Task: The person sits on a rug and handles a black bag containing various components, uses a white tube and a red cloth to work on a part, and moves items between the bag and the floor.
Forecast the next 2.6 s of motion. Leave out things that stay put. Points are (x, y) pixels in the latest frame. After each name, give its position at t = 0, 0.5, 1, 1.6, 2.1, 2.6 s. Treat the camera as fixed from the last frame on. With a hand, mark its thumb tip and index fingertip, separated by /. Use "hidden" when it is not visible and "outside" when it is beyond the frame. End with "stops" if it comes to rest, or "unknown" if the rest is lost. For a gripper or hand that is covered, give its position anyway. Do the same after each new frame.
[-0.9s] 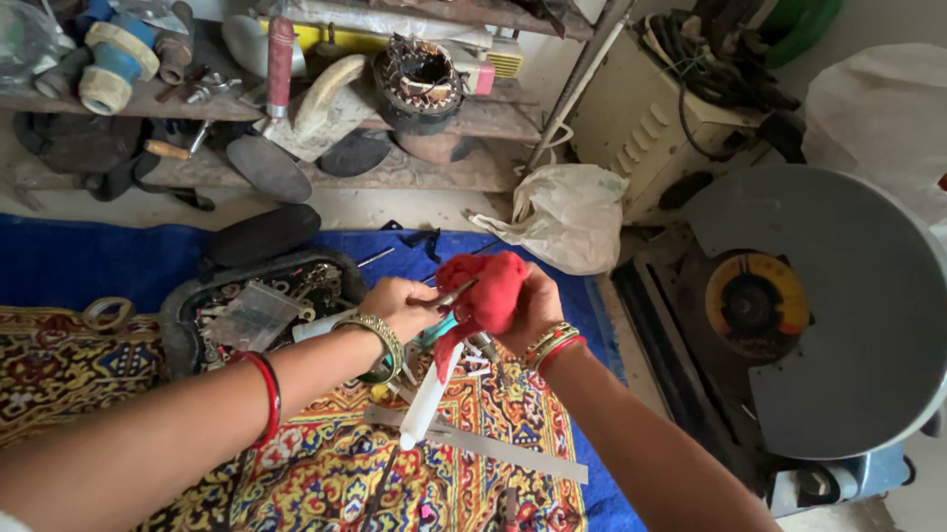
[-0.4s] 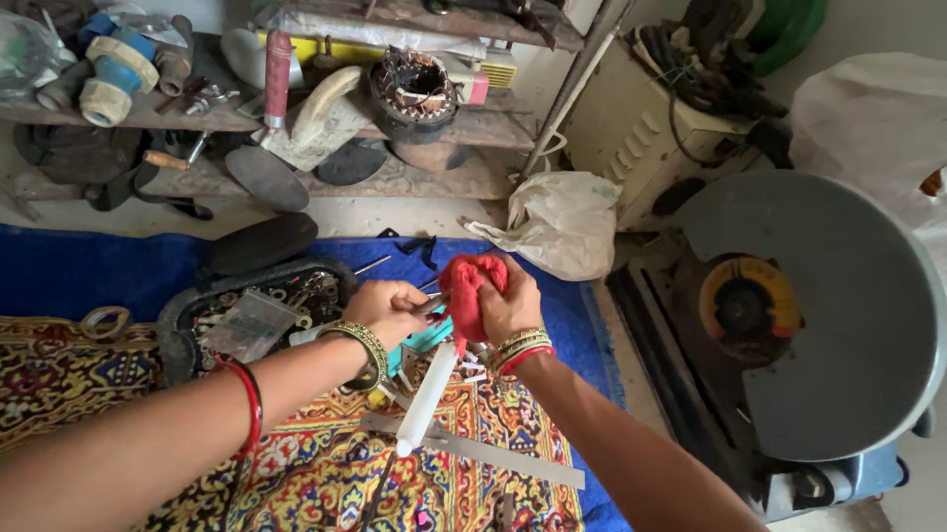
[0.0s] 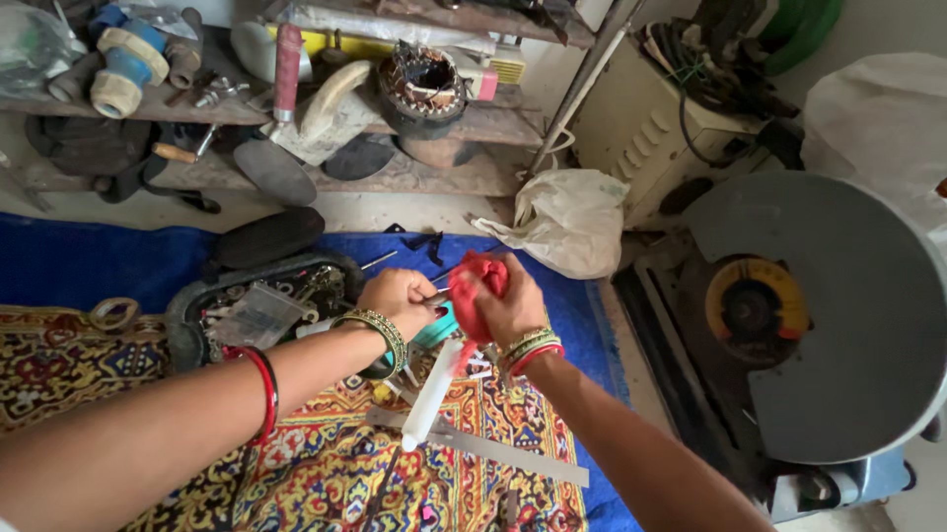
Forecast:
left hand: (437, 314)/(433, 303) (430, 316)/(431, 304) (435, 312)/(434, 297) (433, 304)/(428, 294) (429, 312)/(434, 303) (422, 301)/(429, 291)
right hand: (468, 284)/(487, 265) (486, 289)/(499, 270) (509, 257)/(471, 259) (469, 280)/(475, 262) (473, 275)/(486, 268) (516, 254)/(476, 261)

